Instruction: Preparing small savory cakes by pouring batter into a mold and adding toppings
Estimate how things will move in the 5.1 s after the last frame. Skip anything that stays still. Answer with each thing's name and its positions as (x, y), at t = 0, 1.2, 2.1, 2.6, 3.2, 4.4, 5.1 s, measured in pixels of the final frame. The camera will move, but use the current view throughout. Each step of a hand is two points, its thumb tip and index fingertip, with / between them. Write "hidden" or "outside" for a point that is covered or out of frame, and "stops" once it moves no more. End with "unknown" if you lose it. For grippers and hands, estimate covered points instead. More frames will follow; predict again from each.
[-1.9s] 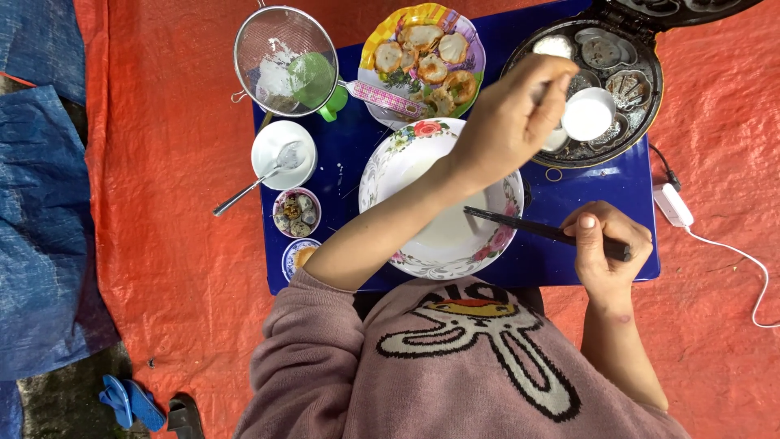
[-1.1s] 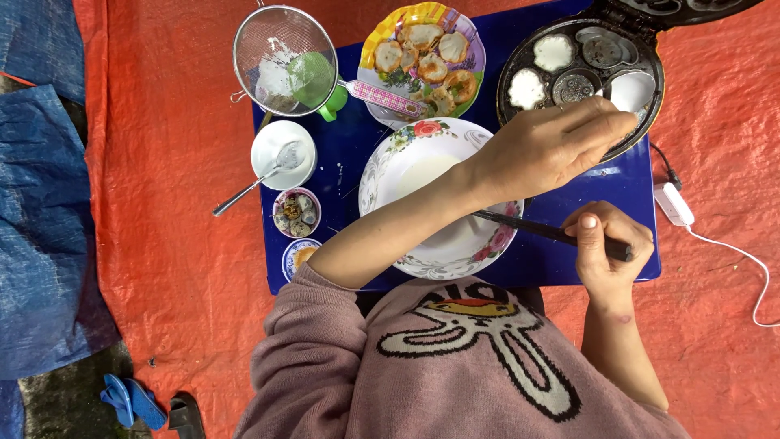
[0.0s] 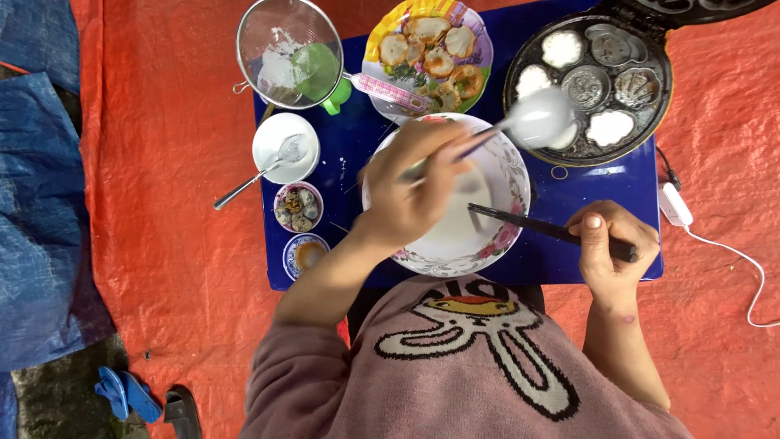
metal ladle: (507, 124) (400, 224) (409, 197) (444, 155) (571, 60) (590, 61) (600, 57)
left hand: (453, 157)/(465, 134) (348, 216)/(356, 208) (334, 183)/(347, 177) (374, 119)/(385, 116) (542, 4)/(554, 3) (593, 20)/(602, 11) (599, 17)/(609, 8)

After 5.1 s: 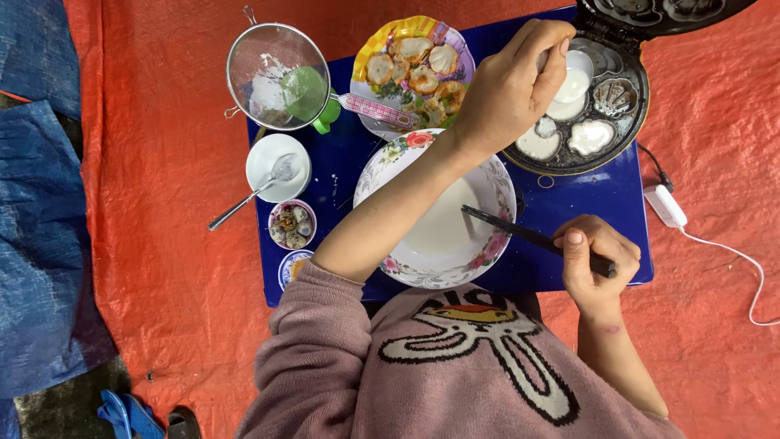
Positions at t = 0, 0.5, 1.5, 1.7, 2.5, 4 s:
metal ladle: (565, 83) (539, 64) (431, 204) (428, 235) (384, 229) (588, 26)
pair of black chopsticks: (537, 238) (537, 237) (562, 240) (574, 244) (537, 248) (542, 245)
left hand: (561, 47)/(569, 39) (513, 32)/(523, 21) (421, 230)/(428, 220) (389, 232)/(400, 226) (312, 216)/(326, 211) outside
right hand: (574, 227)/(565, 254) (575, 226)/(567, 255) (634, 241)/(614, 263) (657, 247)/(636, 269) (577, 233)/(564, 258) (573, 236)/(572, 266)

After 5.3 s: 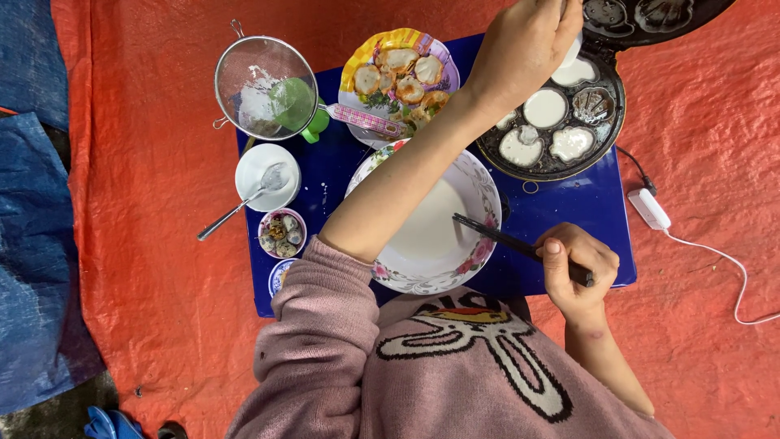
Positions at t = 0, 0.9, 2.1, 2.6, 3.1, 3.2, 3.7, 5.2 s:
metal ladle: (570, 49) (557, 31) (420, 230) (379, 251) (390, 214) (413, 190) (576, 81) (627, 59)
pair of black chopsticks: (522, 246) (523, 248) (549, 248) (516, 253) (514, 255) (515, 253) (521, 250) (518, 248)
left hand: (571, 4)/(560, 17) outside/(529, 10) (401, 245)/(410, 239) (325, 237)/(337, 235) (311, 192)/(331, 191) (330, 155)/(353, 159) (560, 32)/(567, 27) (628, 90)/(638, 86)
right hand: (552, 238)/(551, 268) (552, 238)/(549, 266) (617, 254)/(598, 268) (554, 243)/(545, 266) (544, 245)/(541, 273) (545, 245)/(542, 274) (548, 244)/(545, 270) (548, 241)/(545, 268)

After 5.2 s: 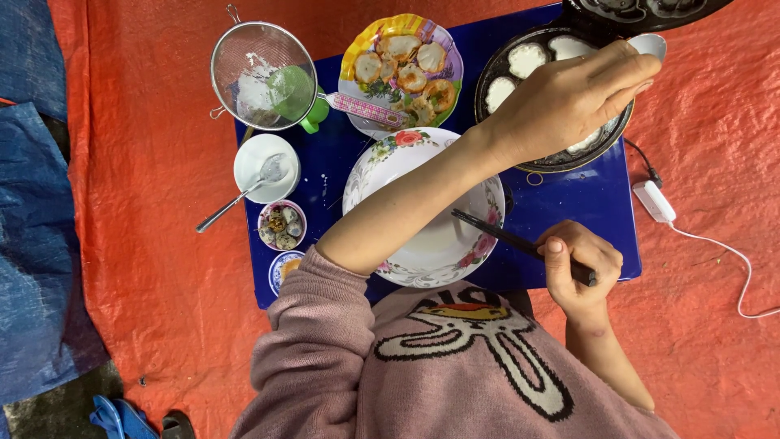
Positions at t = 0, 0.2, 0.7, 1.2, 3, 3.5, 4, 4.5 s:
metal ladle: (640, 49) (637, 49) (610, 63) (465, 118) (375, 209) (373, 216) stops
pair of black chopsticks: (523, 244) (522, 245) (521, 246) (525, 242) (463, 218) stops
yellow cake maker lid: (646, 11) (646, 11) (646, 11) (646, 11) (646, 11) (646, 11) (629, 8) (572, 73)
left hand: (640, 82)/(652, 77) (634, 84)/(646, 83) (611, 103)/(629, 109) (353, 91)/(371, 80) (310, 218)/(323, 213) (364, 231)/(343, 210) (362, 226)/(350, 207) (361, 234)/(351, 216)

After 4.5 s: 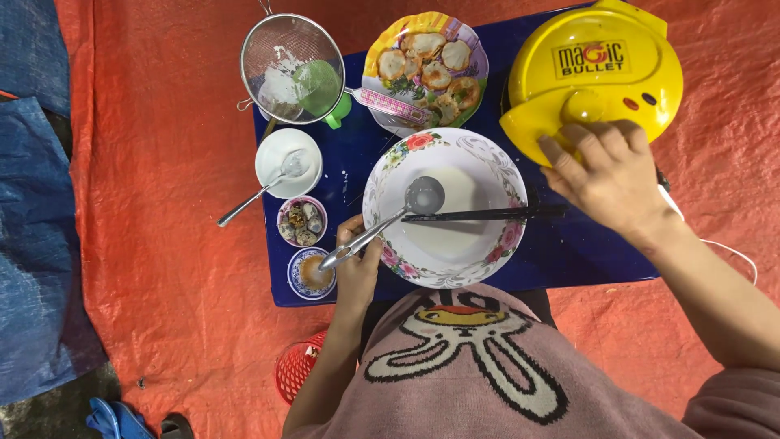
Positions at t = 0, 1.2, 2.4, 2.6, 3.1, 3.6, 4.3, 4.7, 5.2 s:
metal ladle: (390, 221) (390, 220) (370, 232) (402, 203) (391, 219) (416, 237) stops
pair of black chopsticks: (485, 215) (483, 220) (534, 203) (539, 204) (538, 206) (528, 210) (502, 203) stops
yellow cake maker lid: (594, 79) (559, 108) stops
left hand: (377, 237)/(367, 219) (364, 248)/(369, 237) (346, 245)/(358, 244) (384, 231)/(391, 223) (367, 237)/(377, 235) (376, 255)/(393, 249) (283, 270)/(283, 257) (253, 283)/(258, 282) (368, 276)/(359, 248)
right hand: (539, 168)/(542, 133) (554, 224)/(554, 208) (601, 198)/(582, 210) (621, 212)/(598, 215) (609, 206)/(596, 219) (598, 207)/(593, 220) (573, 196)/(567, 212) (561, 198)/(563, 206) (560, 200)/(562, 210)

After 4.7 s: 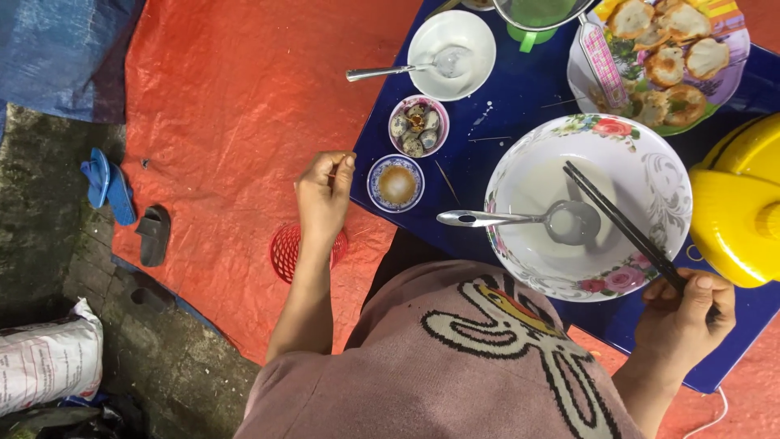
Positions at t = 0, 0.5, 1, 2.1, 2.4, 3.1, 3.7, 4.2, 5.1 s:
metal ladle: (522, 218) (528, 218) (552, 216) (523, 198) stops
pair of black chopsticks: (636, 237) (644, 244) (675, 253) (638, 249) stops
mesh strainer with pink handle: (544, 6) (544, 6) (544, 6) (544, 6) (544, 6) outside outside outside outside
green plastic cup: (535, 17) (535, 17) (535, 17) (535, 17) (535, 17) outside outside (595, 30) (590, 85)
left hand: (350, 158)/(353, 160) (472, 229)/(482, 196) (514, 256)/(526, 252) (441, 152)/(446, 136) (446, 116)/(460, 110) (548, 55)/(513, 41) (536, 30)/(539, 41) (550, 68)/(538, 81) (533, 132)/(522, 127)
right hand: (703, 278)/(694, 285) (711, 282)/(696, 291) (744, 297)/(696, 292) (679, 305)/(683, 293) (770, 313)/(766, 314) (574, 69)/(600, 37) (632, 31)/(646, 28) (762, 19)/outside (747, 60)/(774, 46)

